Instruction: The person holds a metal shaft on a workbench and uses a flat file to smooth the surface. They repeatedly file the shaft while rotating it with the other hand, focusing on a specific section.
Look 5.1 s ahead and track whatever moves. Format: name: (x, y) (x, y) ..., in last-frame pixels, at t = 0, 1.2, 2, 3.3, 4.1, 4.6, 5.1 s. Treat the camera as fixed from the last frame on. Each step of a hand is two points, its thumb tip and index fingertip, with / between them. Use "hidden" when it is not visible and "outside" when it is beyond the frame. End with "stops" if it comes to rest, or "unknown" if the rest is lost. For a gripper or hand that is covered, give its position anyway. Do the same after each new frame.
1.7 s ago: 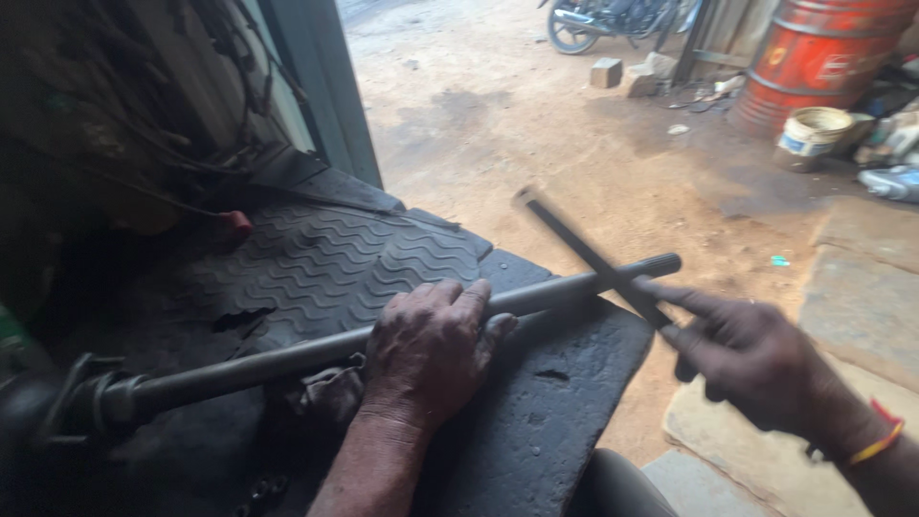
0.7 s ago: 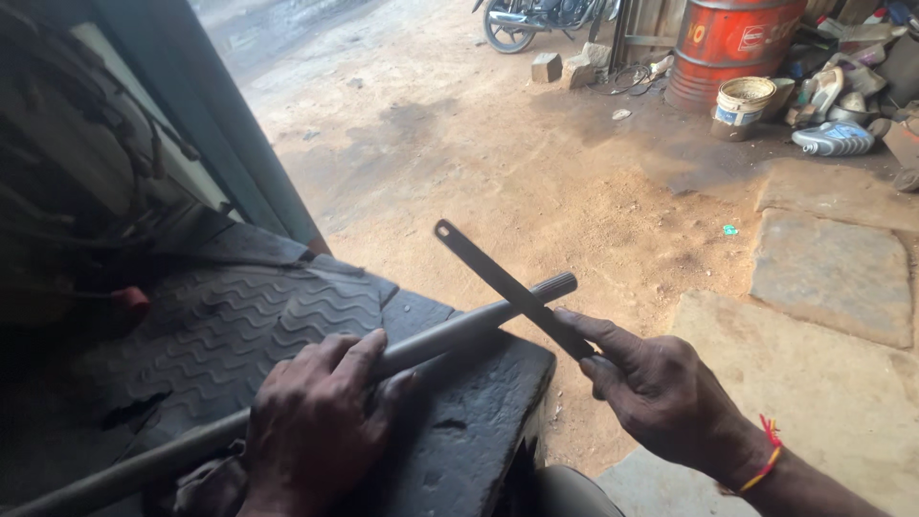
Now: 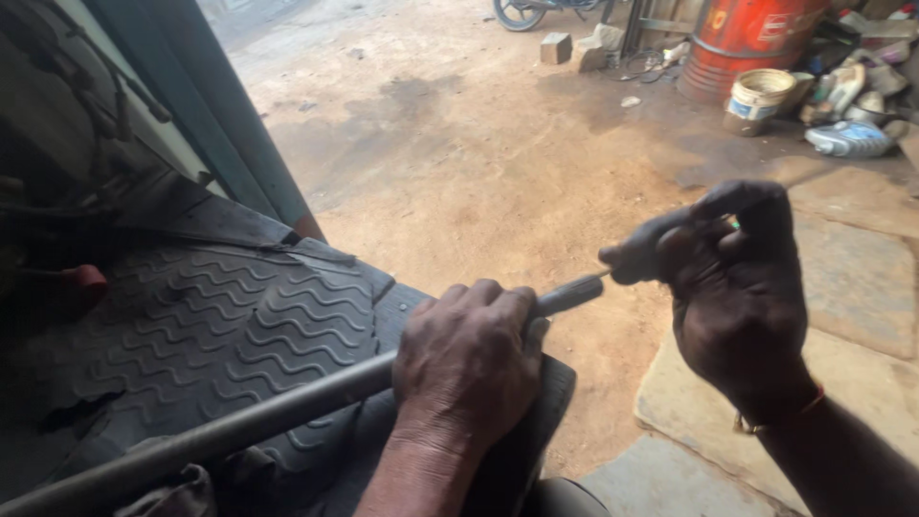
long metal axle shaft with splined end: (294, 406) (318, 397) (283, 413) (224, 420) (220, 424) (214, 426) (208, 434)
flat hacksaw blade (file): (711, 223) (711, 221) (726, 236) (611, 212) (615, 224) (624, 225) (614, 224)
left hand: (544, 322)/(527, 318) (538, 321)/(523, 313) (539, 323)/(518, 322) (478, 330)/(450, 331) (475, 335)/(446, 336) stops
right hand: (680, 238)/(700, 209) (660, 245)/(680, 231) (716, 228)/(728, 215) (577, 230)/(587, 213) (583, 233)/(602, 219) (589, 237)/(607, 224) (577, 244)/(589, 225)

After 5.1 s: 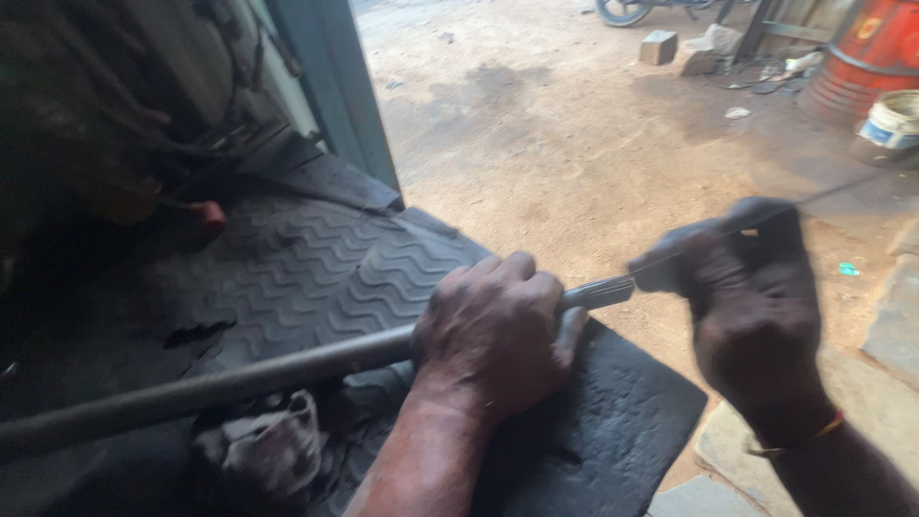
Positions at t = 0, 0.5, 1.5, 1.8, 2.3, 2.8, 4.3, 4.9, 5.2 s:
flat hacksaw blade (file): (754, 223) (744, 224) (759, 241) (787, 239) (774, 242) (784, 240) (790, 230) (793, 223) (799, 214)
right hand: (705, 239)/(722, 221) (680, 251)/(702, 228) (721, 248)/(743, 236) (745, 241)/(772, 229) (735, 244)/(754, 233) (740, 233)/(755, 234) (759, 230)/(780, 229) (754, 225)/(773, 210) (752, 221)/(767, 212)

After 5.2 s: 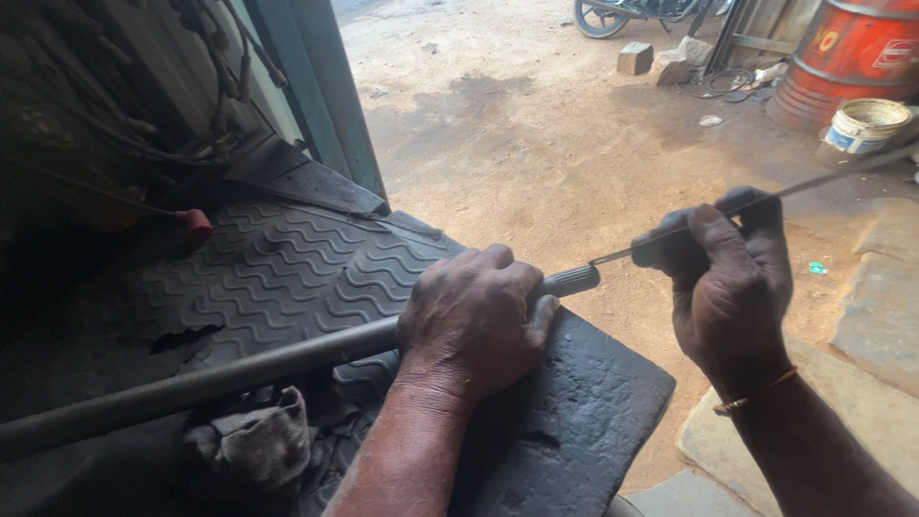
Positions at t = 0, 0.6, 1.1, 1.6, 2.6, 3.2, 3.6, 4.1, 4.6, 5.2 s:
long metal axle shaft with splined end: (309, 353) (333, 346) (361, 328) (347, 333) (294, 356) (287, 356) stops
flat hacksaw blade (file): (747, 205) (706, 256) (727, 269) (731, 263) (744, 214) (745, 210) (739, 219) (746, 210) (732, 204) (722, 202)
left hand: (552, 302)/(528, 301) (560, 305)/(540, 281) (567, 295)/(559, 270) (562, 292)/(553, 272) (556, 293)/(536, 289) (554, 295)/(526, 291) (552, 296)/(519, 290) stops
right hand: (706, 214)/(719, 204) (658, 257)/(667, 261) (638, 275)/(649, 268) (636, 268)/(631, 268) (615, 251)/(624, 237) (592, 258)/(609, 243) (608, 259)/(623, 244) (640, 249)/(652, 227) (602, 258)/(617, 244) (591, 258)/(603, 240)

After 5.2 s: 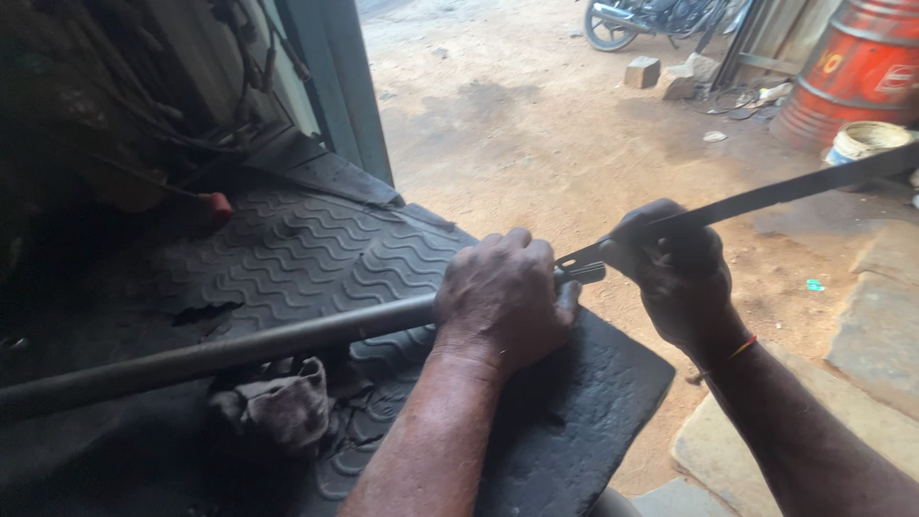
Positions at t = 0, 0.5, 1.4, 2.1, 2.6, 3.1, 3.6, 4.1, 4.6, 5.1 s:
flat hacksaw blade (file): (735, 205) (735, 217) (772, 232) (797, 237) (803, 255) (812, 255) (833, 255) (818, 257) stops
dirty grey rag: (280, 405) (280, 405) (280, 405) (321, 347) (452, 255) (449, 246) (466, 243) (456, 249) stops
left hand: (571, 286)/(539, 278) (577, 286)/(541, 276) (558, 258)/(549, 261) (295, 351)/(278, 342) (606, 220)/(586, 248) (567, 293)/(575, 276) (585, 269)/(601, 266) (604, 250)/(582, 275) (598, 260)/(603, 261) (602, 240)/(580, 266)
right hand: (608, 252)/(621, 236) (599, 252)/(611, 242) (638, 246)/(641, 244) (652, 243)/(658, 239) (682, 250)/(690, 241) (691, 251)/(703, 239) stops

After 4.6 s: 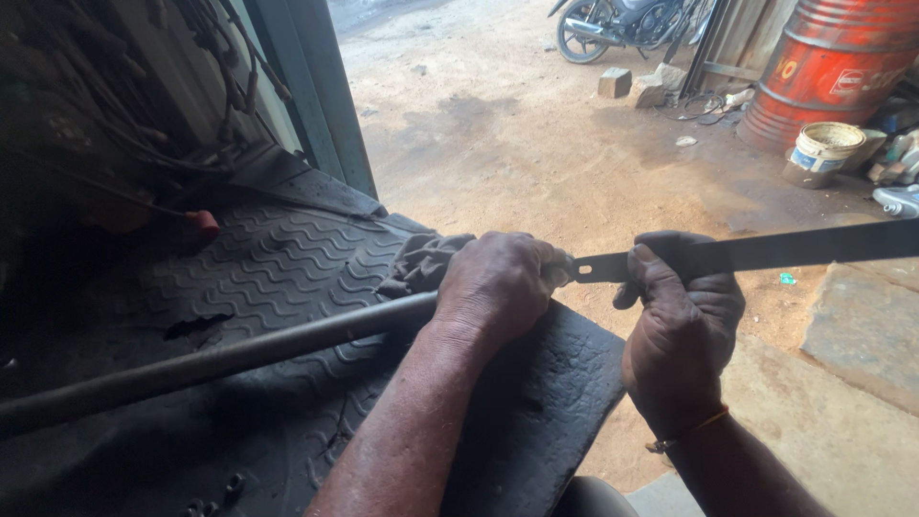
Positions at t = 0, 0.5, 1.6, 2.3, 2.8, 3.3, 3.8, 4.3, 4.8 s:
long metal axle shaft with splined end: (304, 337) (307, 336) (283, 352) (288, 344) (304, 340) (299, 343) (297, 346) (284, 343) (259, 351)
flat hacksaw blade (file): (752, 253) (747, 255) (729, 242) (720, 202) (691, 199) (691, 209) (689, 209) (686, 203) (672, 197)
dirty grey rag: (425, 263) (423, 264) hidden (382, 265) (378, 265) (375, 267) (378, 269) (373, 264) (360, 270)
left hand: (561, 265)/(567, 266) (564, 246)/(546, 272) (495, 281)/(479, 277) (489, 271)/(470, 292) (489, 272)/(474, 287) (489, 273)/(473, 287) (487, 276)/(471, 291) (485, 270)/(471, 286) (480, 272)/(460, 285)
right hand: (642, 254)/(651, 244) (643, 253)/(651, 243) (612, 255)/(617, 247) (621, 235)/(612, 228) (601, 245)/(594, 230) (598, 250)/(588, 239) (590, 258)/(580, 245) (564, 257)/(562, 252) (556, 256)/(553, 252)

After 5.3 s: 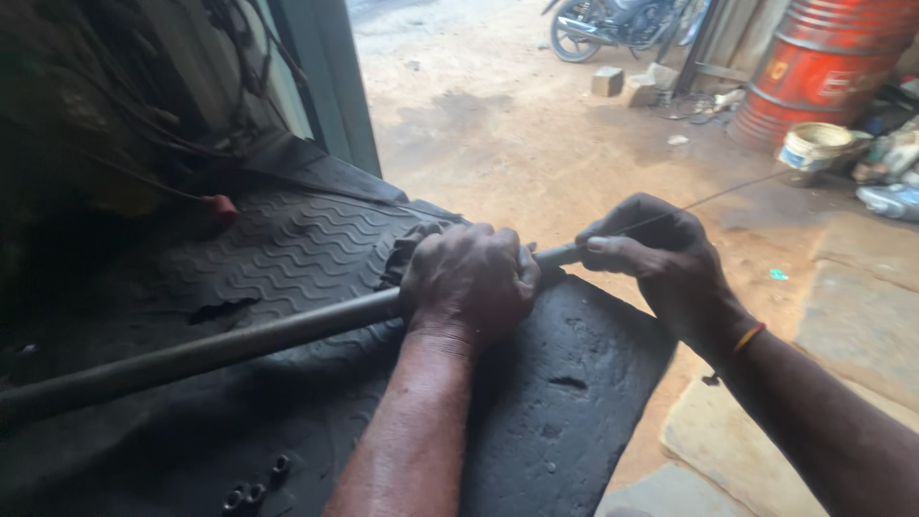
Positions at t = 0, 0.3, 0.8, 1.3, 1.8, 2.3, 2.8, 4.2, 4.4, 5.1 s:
long metal axle shaft with splined end: (313, 325) (314, 322) (322, 321) (327, 317) (350, 309) (385, 293) (393, 289) (355, 304) (364, 303) (356, 269)
flat hacksaw blade (file): (711, 198) (715, 194) (722, 198) (715, 198) (715, 202) (728, 198) (702, 201) (720, 189) (722, 192) (723, 178)
dirty grey rag: (411, 247) (412, 244) (418, 244) (416, 246) (424, 243) (436, 230) (441, 220) (424, 234) (428, 233) (429, 215)
left hand: (530, 250)/(507, 262) (528, 252)/(506, 265) (533, 250)/(512, 261) (531, 247)/(511, 263) (532, 243)/(509, 259) (536, 243)/(516, 254) (537, 239)/(523, 247) (532, 242)/(508, 262) (536, 243)/(512, 261) (536, 250)/(512, 232)
right hand: (599, 241)/(596, 237) (601, 243)/(601, 238) (605, 240)/(605, 234) (605, 240)/(601, 234) (611, 243)/(607, 241) (608, 235)/(604, 233) (610, 231)/(604, 232) (606, 231)/(603, 228) (604, 231)/(601, 228) (636, 228)/(626, 224)

